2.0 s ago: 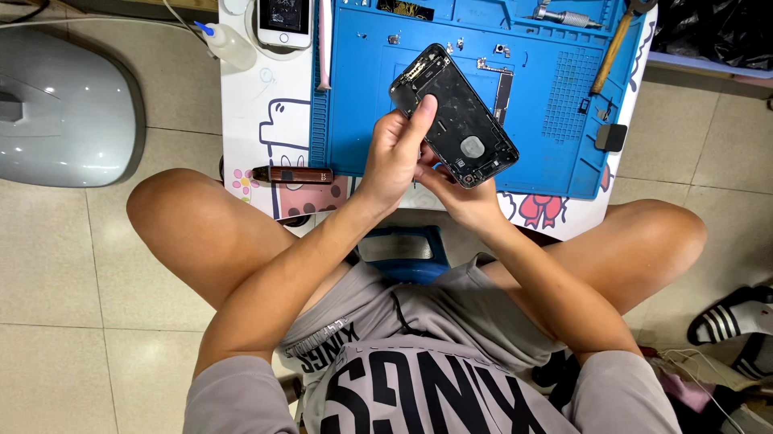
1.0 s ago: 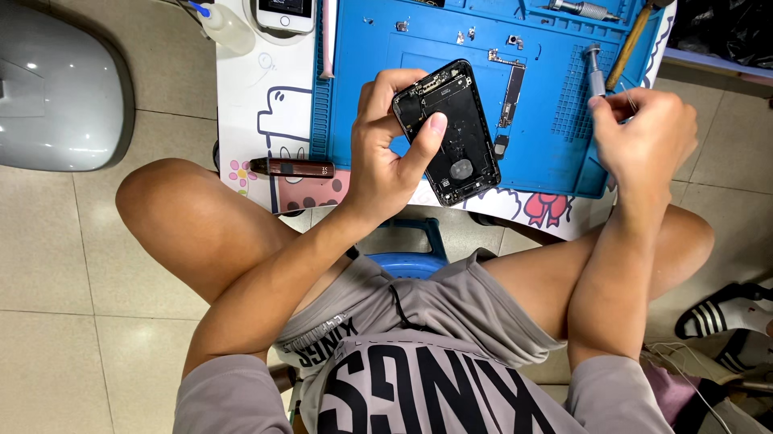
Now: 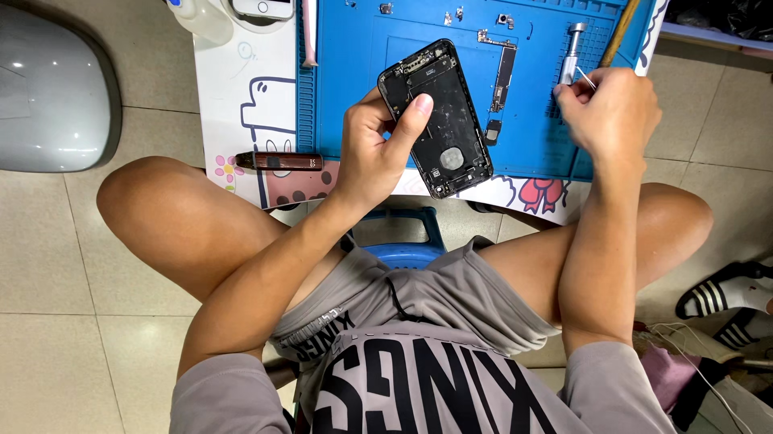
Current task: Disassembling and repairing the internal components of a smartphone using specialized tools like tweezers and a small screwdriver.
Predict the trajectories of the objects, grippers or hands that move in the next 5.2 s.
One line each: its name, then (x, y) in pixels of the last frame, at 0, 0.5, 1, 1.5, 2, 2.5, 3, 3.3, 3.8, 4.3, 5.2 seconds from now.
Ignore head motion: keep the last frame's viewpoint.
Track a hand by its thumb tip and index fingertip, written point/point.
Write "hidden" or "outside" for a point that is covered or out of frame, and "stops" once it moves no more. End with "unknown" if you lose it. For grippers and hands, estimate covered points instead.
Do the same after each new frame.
black smartphone rear housing: (436, 118) (439, 113) (442, 104) (445, 107) (447, 109) (448, 112) (450, 115) (449, 115) (451, 116) (483, 128) (469, 86)
small silver screwdriver: (569, 63) (622, 35) (659, 11) (738, 20) (693, 47) (717, 33) (680, 24) (662, 15) (664, 26) (627, 46) (627, 46)
curved metal tweezers: (586, 78) (638, 58) (672, 30) (730, 51) (727, 50) (724, 48) (702, 41) (690, 36) (669, 30) (554, 118) (626, 120)
left hand: (424, 102)/(405, 141) (428, 98)/(396, 142) (439, 101)/(417, 137) (439, 102)/(431, 128) (442, 105)/(431, 134) (444, 109)/(447, 121) (447, 112)/(444, 133) (448, 113)/(446, 130) (448, 112)/(446, 127) (466, 123)/(467, 129) (426, 94)/(488, 99)
right hand: (564, 89)/(577, 108) (613, 60)/(614, 81) (645, 24)/(640, 49) (695, 18)/(700, 43) (690, 13)/(671, 6) (711, 7)/(697, 6) (673, 30)/(678, 8) (658, 28)/(677, 11) (644, 24)/(640, 26) (510, 115)/(500, 110) (658, 93)/(582, 86)

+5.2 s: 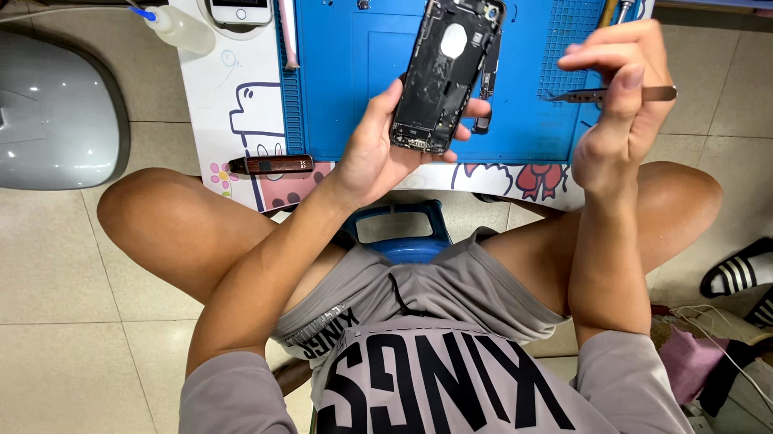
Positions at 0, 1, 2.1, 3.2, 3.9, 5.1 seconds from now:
black smartphone rear housing: (447, 72) (432, 76) (431, 81) (429, 90) stops
curved metal tweezers: (611, 95) (479, 158) (477, 161) (474, 161) (468, 167) (470, 171)
left hand: (402, 85)/(469, 85) (413, 100)/(457, 87) (409, 98)/(460, 94) (403, 100)/(465, 105) stops
right hand: (640, 63)/(566, 63) (450, 142)/(448, 147) (449, 144)/(448, 149) (445, 153)/(445, 153) (440, 156)/(440, 159) (440, 159)/(441, 155)

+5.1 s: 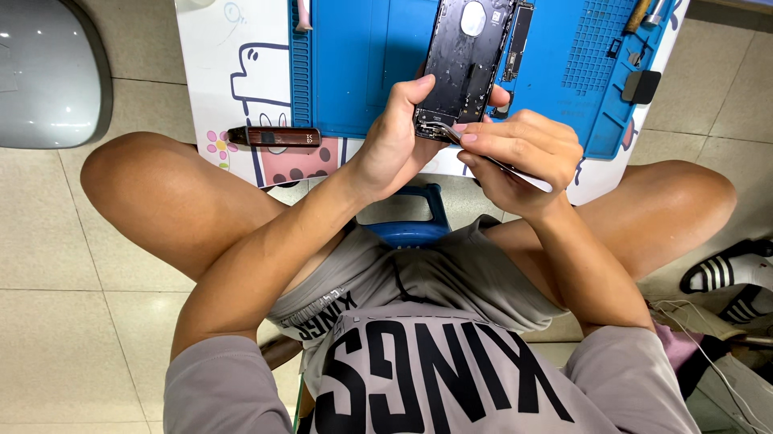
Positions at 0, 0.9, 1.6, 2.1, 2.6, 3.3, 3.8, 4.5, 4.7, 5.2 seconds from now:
curved metal tweezers: (495, 159) (500, 154) (504, 152) (510, 140) (506, 138) (512, 133) (519, 125) (534, 121) (542, 111) (563, 97)
left hand: (431, 74)/(496, 87) (438, 80)/(499, 97) (438, 80)/(500, 97) (436, 81)/(487, 79) (435, 83)/(475, 67) (441, 95)/(469, 69) (440, 102)/(459, 73) (447, 96)/(466, 76) (448, 98)/(465, 76) (465, 94)/(471, 66)
right hand: (463, 144)/(465, 140) (469, 142)/(470, 141) (477, 141)/(478, 136) (482, 131)/(484, 128) (479, 130)/(481, 125) (480, 129)/(487, 122) (487, 120)/(491, 116) (519, 117)/(517, 112) (524, 104)/(525, 100) (547, 80)/(546, 89)

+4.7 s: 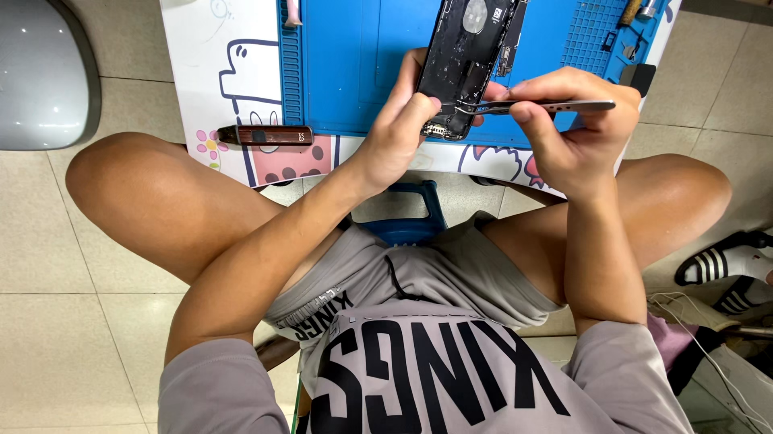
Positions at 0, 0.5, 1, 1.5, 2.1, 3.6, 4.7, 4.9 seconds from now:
black smartphone rear housing: (465, 60) (471, 59) (471, 58) (470, 58) (471, 60) (465, 57) (353, 14) (357, 15)
curved metal tweezers: (536, 107) (558, 93) (554, 97) (552, 88) (573, 95) (472, 114) (408, 100) (409, 104)
left hand: (441, 95)/(458, 72) (458, 91)/(464, 62) (456, 85)/(463, 62) (456, 83)/(462, 60) (454, 104)/(456, 66) (421, 61)/(455, 47) (289, 15)/outside (301, 24)/outside
right hand: (519, 101)/(519, 97) (541, 75)/(541, 85) (535, 80)/(536, 91) (536, 71)/(536, 86) (567, 79)/(560, 85) (482, 84)/(472, 87) (405, 79)/(408, 70) (419, 70)/(406, 67)

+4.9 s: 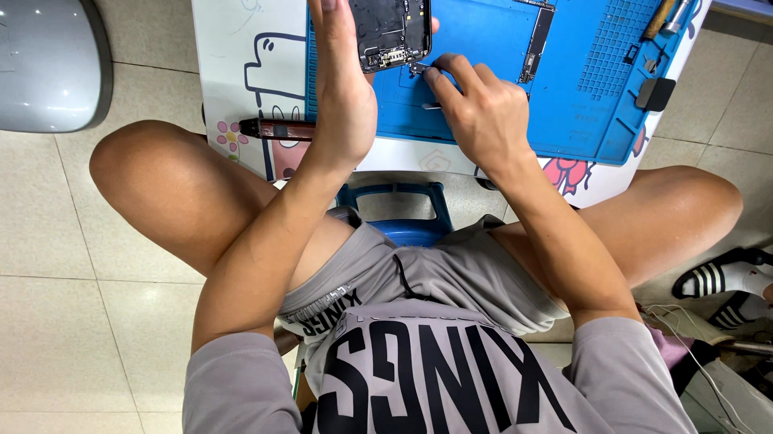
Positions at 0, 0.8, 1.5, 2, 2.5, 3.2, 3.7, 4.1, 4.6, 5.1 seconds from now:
black smartphone rear housing: (391, 16) (403, 24) (411, 28) (435, 26) (497, 49) (420, 15) (444, 21) (460, 26) (475, 35) (439, 23)
curved metal tweezers: (432, 106) (432, 101) (432, 99) (538, 101) (488, 169) (567, 136) (565, 106) (602, 108) (572, 116) (521, 137)
left hand: (337, 21)/outside (351, 14)/outside (359, 20)/outside (380, 14)/outside (454, 56)/(498, 41) (410, 22)/outside (427, 25)/outside (407, 8)/(490, 4) (423, 20)/(492, 11) outside
right hand: (445, 73)/(432, 70) (444, 76)/(432, 78) (435, 74)/(443, 83) (514, 68)/(509, 61) (493, 118)/(467, 125) (552, 116)/(524, 90) (594, 94)/(541, 83) (573, 98)/(582, 88) (562, 111)/(556, 106) (502, 121)/(510, 129)

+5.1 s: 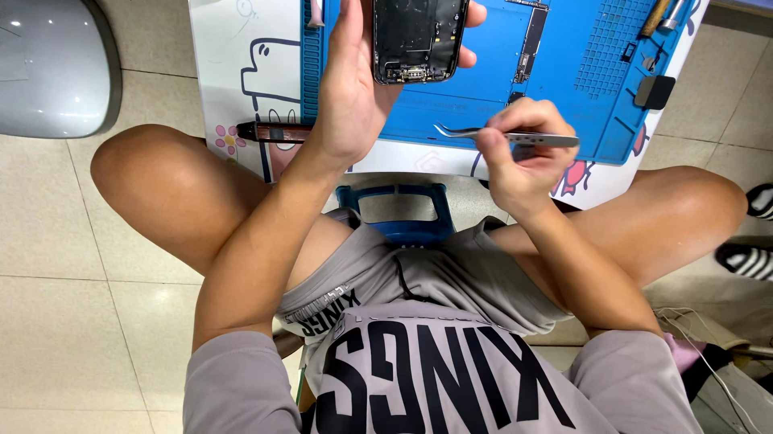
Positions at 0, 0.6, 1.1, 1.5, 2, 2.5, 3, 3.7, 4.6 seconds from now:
black smartphone rear housing: (418, 27) (404, 28) (411, 30) (417, 33) (418, 35) (415, 34) (416, 34) (465, 37) (480, 49)
curved metal tweezers: (510, 137) (425, 133) (426, 135) (430, 136) (429, 136) (432, 129) (433, 127) (619, 106) (474, 165)
left hand: outside outside (347, 1)/(445, 2) (357, 6)/(450, 4) (357, 4)/(449, 5) (355, 6)/(447, 7) (352, 8)/(446, 6) (404, 23)/(488, 23) (445, 59)/(489, 39)
right hand: (490, 122)/(499, 130) (403, 126)/(402, 120) (403, 126)/(402, 124) (407, 127)/(406, 125) (406, 124)/(404, 124) (411, 119)/(409, 117) (412, 117)/(409, 113) (597, 102)/(562, 82) (478, 114)/(461, 122)

